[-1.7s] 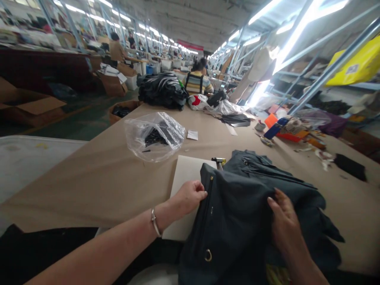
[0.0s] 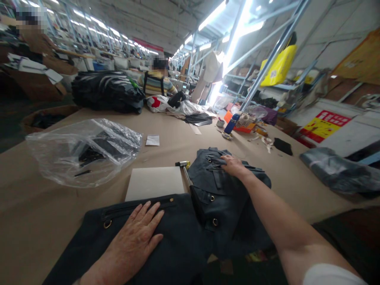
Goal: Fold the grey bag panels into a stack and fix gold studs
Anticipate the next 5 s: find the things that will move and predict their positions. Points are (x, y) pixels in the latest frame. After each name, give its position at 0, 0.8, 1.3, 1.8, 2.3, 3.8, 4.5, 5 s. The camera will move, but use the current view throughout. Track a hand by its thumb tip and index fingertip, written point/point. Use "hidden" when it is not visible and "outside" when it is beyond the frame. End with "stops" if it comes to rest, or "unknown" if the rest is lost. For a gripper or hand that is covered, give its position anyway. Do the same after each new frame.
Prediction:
grey bag panel with zipper and gold ring: (229, 180) (228, 180) (232, 177) (201, 243) (187, 242) outside (143, 276) (139, 261)
left hand: (160, 232)/(165, 212) (159, 232)/(165, 213) (160, 230)/(165, 212) (178, 212)/(187, 202) (165, 205)/(168, 208) (68, 253)/(92, 234) (130, 209)/(123, 215) (160, 241)/(166, 219)
right hand: (221, 166)/(220, 159) (228, 163)/(228, 166) (237, 137)/(236, 140) (183, 185)/(184, 186) (191, 174)/(189, 176) (192, 236)/(184, 206) (178, 203)/(182, 208) (192, 183)/(193, 184)

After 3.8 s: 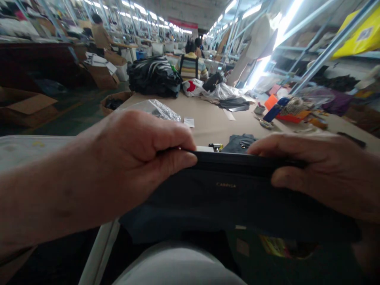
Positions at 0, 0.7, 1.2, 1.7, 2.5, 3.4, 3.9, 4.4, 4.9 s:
grey bag panel with zipper and gold ring: (229, 198) (186, 216) (184, 206) (184, 206) (184, 206) hidden hidden hidden hidden
grey bag panel with zipper and gold ring: hidden (262, 165) (262, 165) (256, 164) (216, 197) (184, 204) (181, 203) (181, 203) hidden
grey bag panel with zipper and gold ring: hidden hidden hidden hidden (253, 151) (253, 151) (265, 180) (273, 170) (240, 178)
left hand: (195, 153)/(185, 160) (177, 170)/(171, 174) (198, 198)/(202, 185) (195, 186)/(200, 174) (188, 179)/(193, 170) (189, 171)/(190, 170) (192, 184)/(201, 181) (195, 183)/(202, 181) (217, 191)/(228, 176)
right hand: (255, 172)/(242, 158) (212, 176)/(215, 181) (227, 162)/(227, 163) (264, 152)/(264, 151) (233, 181)/(221, 173) (208, 169)/(212, 174) (243, 164)/(237, 165) (274, 136)/(267, 139) unknown

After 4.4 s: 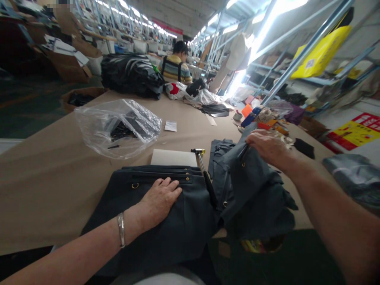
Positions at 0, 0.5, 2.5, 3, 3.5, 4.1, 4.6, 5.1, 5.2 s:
grey bag panel with zipper and gold ring: (249, 178) hidden (161, 216) (161, 216) (161, 216) (161, 216) hidden hidden hidden
grey bag panel with zipper and gold ring: hidden hidden (246, 182) (248, 176) (248, 178) (225, 165) (151, 260) (157, 238) (156, 237)
left hand: (174, 195)/(182, 191) (189, 223)/(203, 200) (178, 204)/(185, 194) (178, 204)/(185, 194) (180, 205)/(185, 194) (209, 176)/(221, 148) (123, 200)/(102, 217) (146, 185)/(137, 189) (147, 183)/(137, 187)

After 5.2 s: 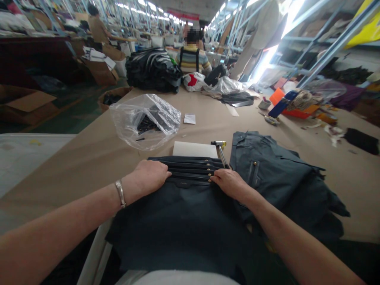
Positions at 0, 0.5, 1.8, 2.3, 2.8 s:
grey bag panel with zipper and gold ring: (280, 182) (280, 182) (200, 239) (179, 208) (189, 200)
left hand: (171, 172)/(162, 175) (202, 207)/(206, 191) (177, 206)/(171, 209) (173, 165)/(166, 170) (189, 174)/(191, 172)
right hand: (212, 176)/(216, 181) (239, 170)/(235, 172) (222, 192)/(213, 183) (214, 166)/(215, 171) (213, 165)/(213, 169)

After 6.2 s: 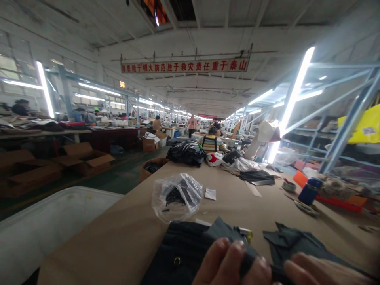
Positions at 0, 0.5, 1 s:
grey bag panel with zipper and gold ring: (276, 274) outside outside

